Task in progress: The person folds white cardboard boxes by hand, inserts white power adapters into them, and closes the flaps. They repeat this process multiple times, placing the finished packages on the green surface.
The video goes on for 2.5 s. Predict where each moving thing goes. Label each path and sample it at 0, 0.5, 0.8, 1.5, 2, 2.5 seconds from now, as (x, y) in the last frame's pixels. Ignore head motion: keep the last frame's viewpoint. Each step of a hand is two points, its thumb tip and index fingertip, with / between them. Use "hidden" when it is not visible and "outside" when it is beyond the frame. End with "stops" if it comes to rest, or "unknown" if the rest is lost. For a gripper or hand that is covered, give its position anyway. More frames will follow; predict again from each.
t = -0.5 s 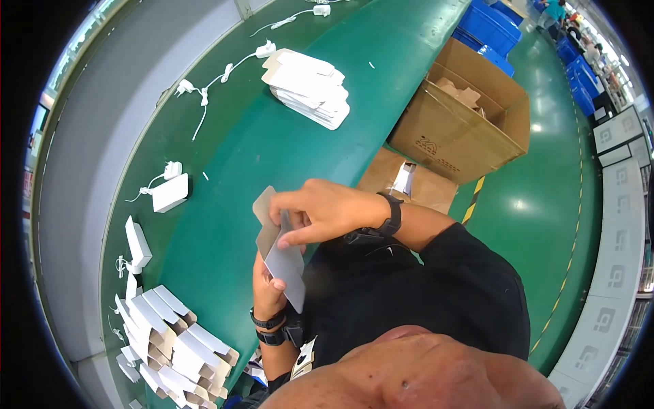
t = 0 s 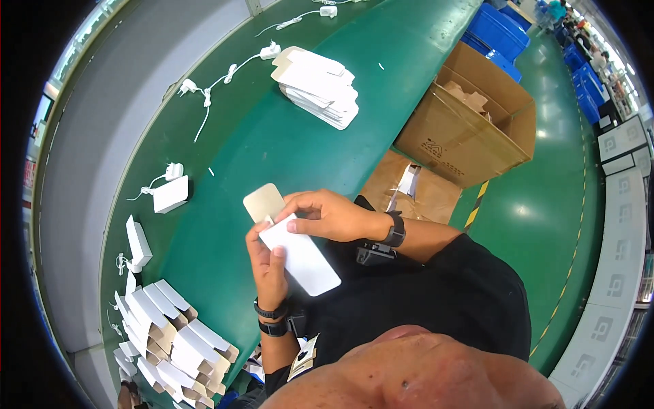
white cardboard box: (298, 253) (298, 245) (303, 231) (298, 208) (211, 156) (188, 137)
left hand: (279, 246)/(260, 220) (280, 237)/(249, 219) (294, 240)/(249, 221) (298, 220)/(286, 200) (186, 159)/(184, 160) (260, 158)/(262, 148)
right hand: (291, 231)/(277, 215) (289, 230)/(285, 224) (295, 217)/(290, 212) (311, 208)/(299, 198) (327, 92)/(327, 64) (340, 77)/(331, 67)

